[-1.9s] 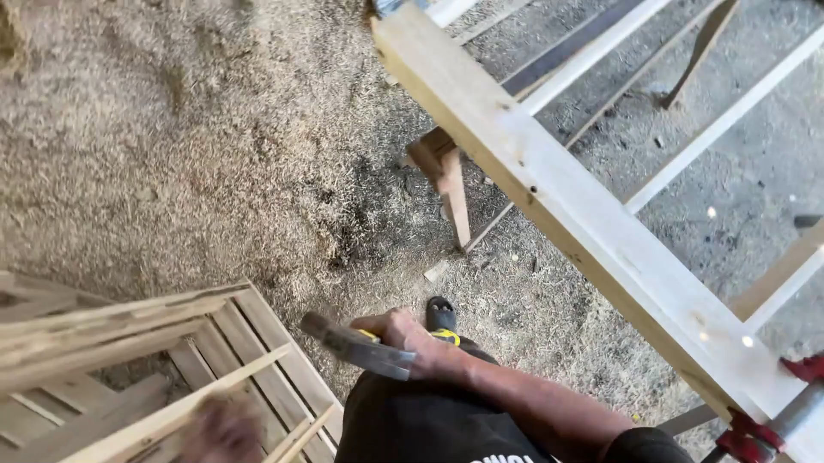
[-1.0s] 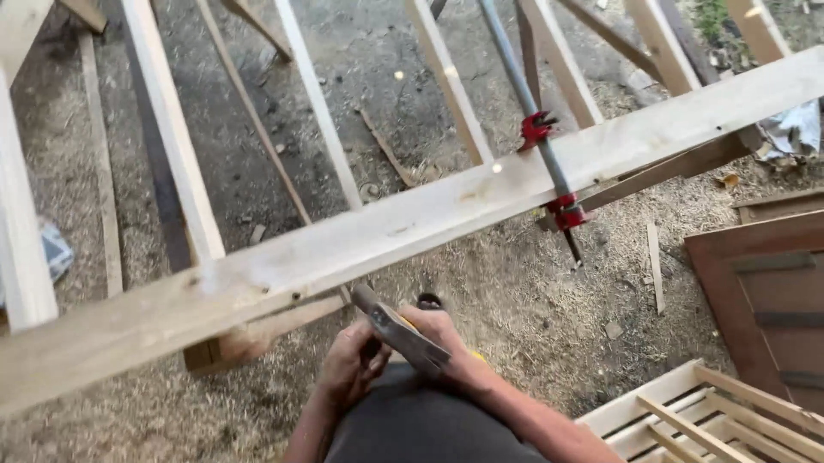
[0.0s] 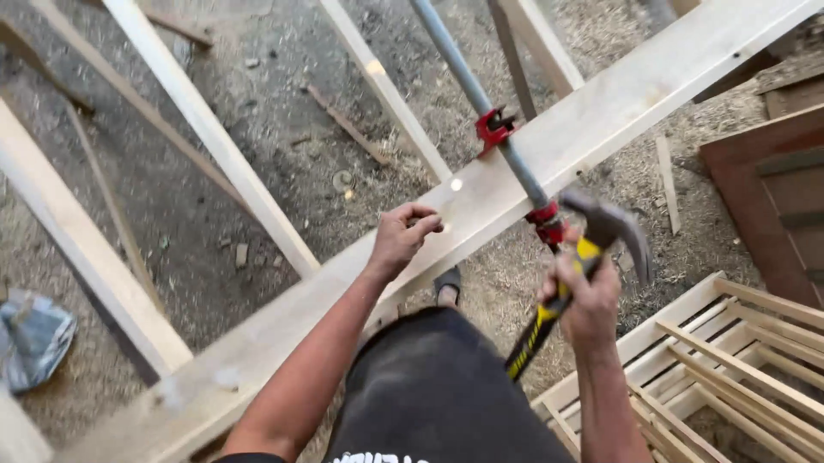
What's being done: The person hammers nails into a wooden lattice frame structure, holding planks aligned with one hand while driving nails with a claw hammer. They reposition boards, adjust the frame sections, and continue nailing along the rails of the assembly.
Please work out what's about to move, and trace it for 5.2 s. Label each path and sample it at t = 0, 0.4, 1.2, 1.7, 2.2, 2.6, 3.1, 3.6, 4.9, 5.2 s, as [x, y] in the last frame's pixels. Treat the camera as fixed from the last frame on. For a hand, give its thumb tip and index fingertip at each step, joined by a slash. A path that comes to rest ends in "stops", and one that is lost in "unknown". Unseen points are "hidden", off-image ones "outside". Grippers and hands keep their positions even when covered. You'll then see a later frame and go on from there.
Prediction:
claw hammer with yellow and grey handle: [579, 266] [562, 295] [503, 247] [514, 245] [497, 250] [612, 324] [545, 277] [479, 253] [404, 304] [374, 333]
left hand: [437, 223]/[435, 217] [464, 207]/[463, 204] [461, 218]/[466, 209] [462, 211]/[465, 207] [306, 235]/[314, 225] [276, 243]/[285, 236] [275, 277]/[286, 272] [267, 276]/[271, 259] [312, 306]/[312, 305] [308, 318]/[303, 311]
right hand: [552, 259]/[557, 247] [526, 345]/[516, 345] [500, 306]/[511, 306] [502, 311]/[510, 316] [506, 309]/[508, 319] [514, 323]/[510, 326] [517, 302]/[515, 307] [504, 303]/[506, 308] [417, 353]/[415, 348] [392, 376]/[395, 366]

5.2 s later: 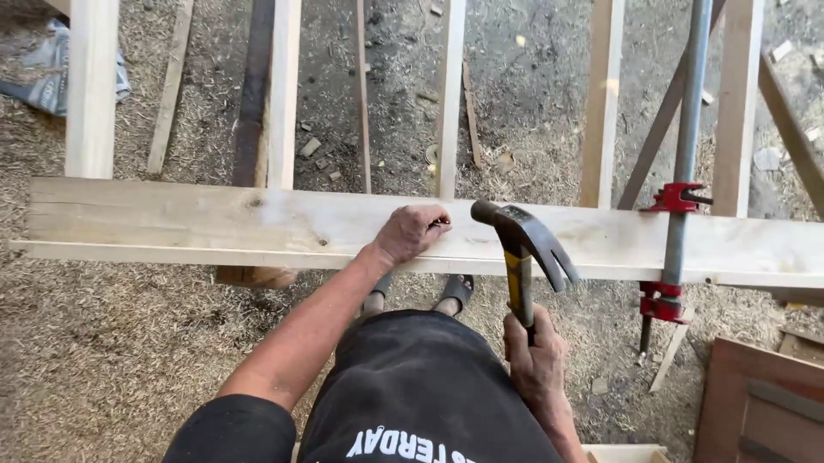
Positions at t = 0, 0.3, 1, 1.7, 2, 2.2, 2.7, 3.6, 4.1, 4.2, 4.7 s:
claw hammer with yellow and grey handle: [519, 270] [517, 268] [496, 254] [526, 287] [548, 278] [571, 303] [581, 334] [524, 292] [476, 271] [471, 267] [431, 241]
left hand: [448, 221]/[446, 213] [450, 224]/[451, 219] [448, 226]/[449, 225] [366, 187]/[359, 182] [353, 198]/[352, 182] [348, 201]/[350, 180] [350, 201]/[352, 179] [354, 201]/[351, 177] [352, 205]/[354, 181] [351, 205]/[354, 182] [432, 265]/[452, 280]
right hand: [514, 314]/[513, 308] [507, 310]/[507, 302] [499, 299]/[505, 310] [516, 318]/[514, 323] [517, 305]/[514, 304] [524, 313]/[517, 313] [515, 294]/[512, 291] [496, 302]/[496, 307] [478, 305]/[488, 309] [476, 306]/[486, 312] [440, 301]/[445, 288]

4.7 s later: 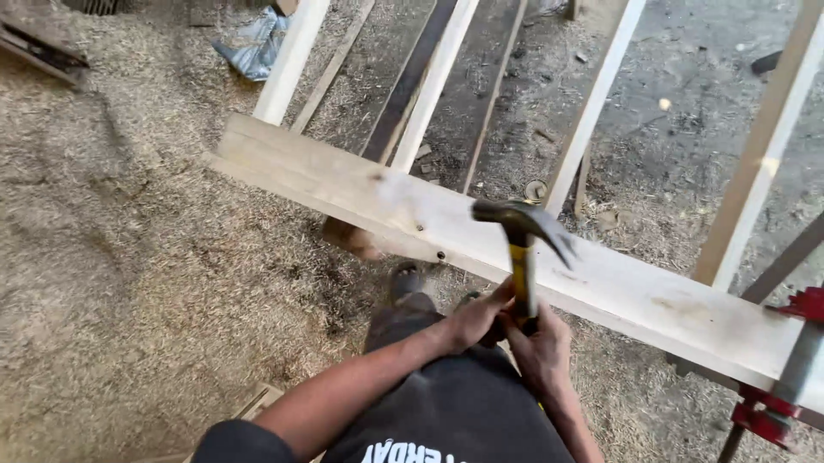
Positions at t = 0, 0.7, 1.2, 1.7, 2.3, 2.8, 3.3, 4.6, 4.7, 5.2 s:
claw hammer with yellow and grey handle: [520, 260] [476, 212] [444, 204] [408, 221] [406, 229] [386, 219] [410, 290] [410, 240] [396, 230] [354, 191]
left hand: [512, 283]/[526, 306] [407, 235]/[429, 246] [377, 240]/[394, 234] [383, 186]/[386, 184] [382, 190]/[384, 188] [380, 193]/[384, 190] [343, 140]/[339, 138] [349, 156]/[335, 170] [347, 157]/[332, 172] [325, 221]/[340, 211]
right hand: [509, 318]/[519, 308] [424, 253]/[437, 255] [402, 241]/[411, 248] [372, 253]/[382, 255] [389, 262]/[397, 271] [375, 251]/[387, 265] [374, 269]/[376, 268] [387, 262]/[394, 279] [390, 261]/[399, 273] [328, 241]/[347, 245]

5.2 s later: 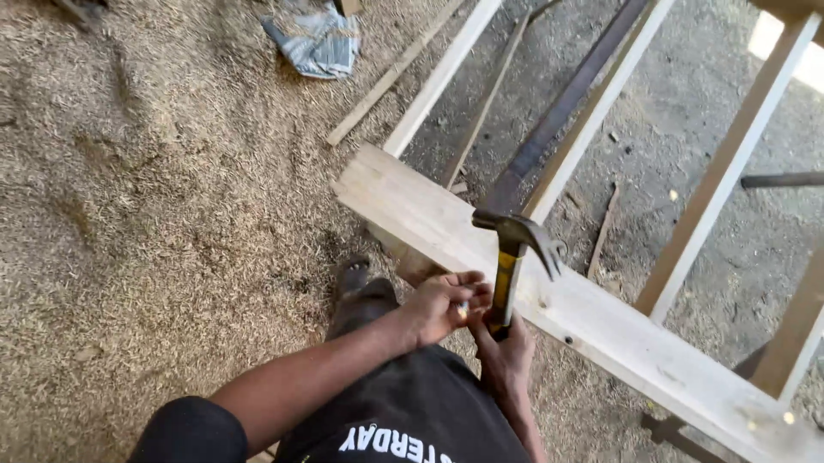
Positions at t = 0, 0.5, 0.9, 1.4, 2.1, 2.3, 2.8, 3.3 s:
claw hammer with yellow and grey handle: [507, 270] [449, 206] [407, 171] [400, 187] [386, 204] [386, 204] [409, 252] [411, 295]
left hand: [466, 293]/[478, 283] [411, 225]/[429, 220] [352, 193]/[365, 200] [365, 168]/[368, 170] [363, 168]/[369, 169] [364, 166]/[368, 165] [357, 147]/[363, 149] [364, 153]/[373, 171]
right hand: [474, 318]/[488, 322] [411, 245]/[420, 245] [365, 209]/[373, 214] [359, 218]/[365, 226] [362, 237]/[371, 250] [371, 221]/[377, 235] [368, 224]/[368, 236] [366, 228]/[365, 230]

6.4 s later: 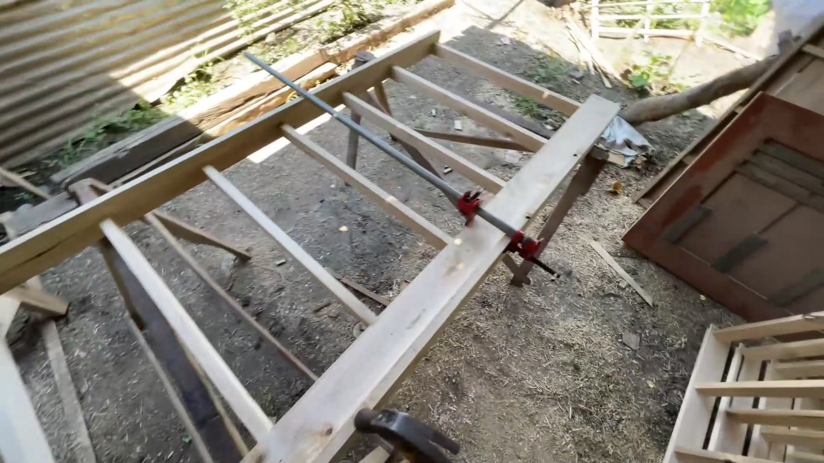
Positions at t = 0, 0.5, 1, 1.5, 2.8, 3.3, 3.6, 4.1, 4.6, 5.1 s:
claw hammer with yellow and grey handle: hidden hidden [708, 349] [661, 241] [588, 144] [563, 171] [555, 175] [606, 158] [600, 116] [598, 101]

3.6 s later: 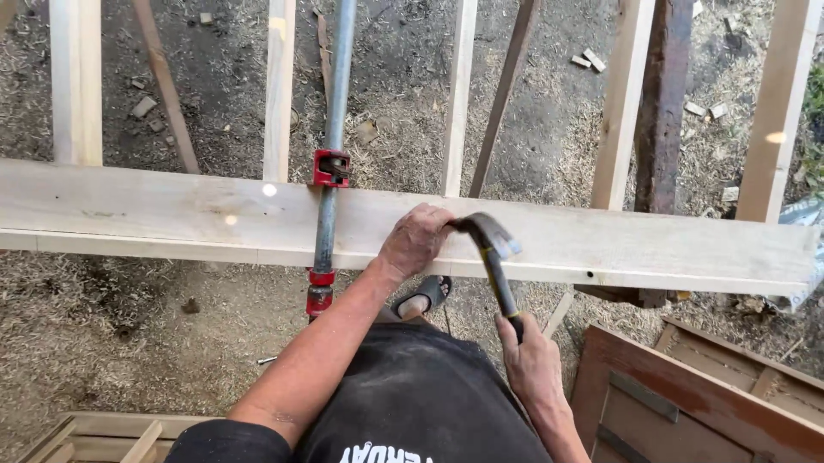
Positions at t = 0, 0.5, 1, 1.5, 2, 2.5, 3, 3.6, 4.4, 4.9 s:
claw hammer with yellow and grey handle: [494, 268] [581, 331] [684, 290] [730, 270] [708, 262] [747, 275] [745, 301] [699, 320] [785, 285] outside
left hand: [450, 230]/[454, 224] [448, 222]/[453, 216] [683, 324]/[688, 319] [694, 312]/[694, 296] [629, 292]/[636, 286] [634, 239]/[623, 238] [639, 245]/[634, 240] [639, 250]/[635, 245] [732, 300]/[735, 285] [815, 310]/[817, 294]
right hand: [504, 323]/[513, 322] [562, 373]/[561, 374] [671, 344]/[678, 333] [714, 328]/[715, 318] [683, 318]/[686, 319] [706, 326]/[704, 326] [723, 343]/[723, 336] [690, 347]/[689, 346] [740, 335]/[752, 331] [812, 326]/[821, 318]

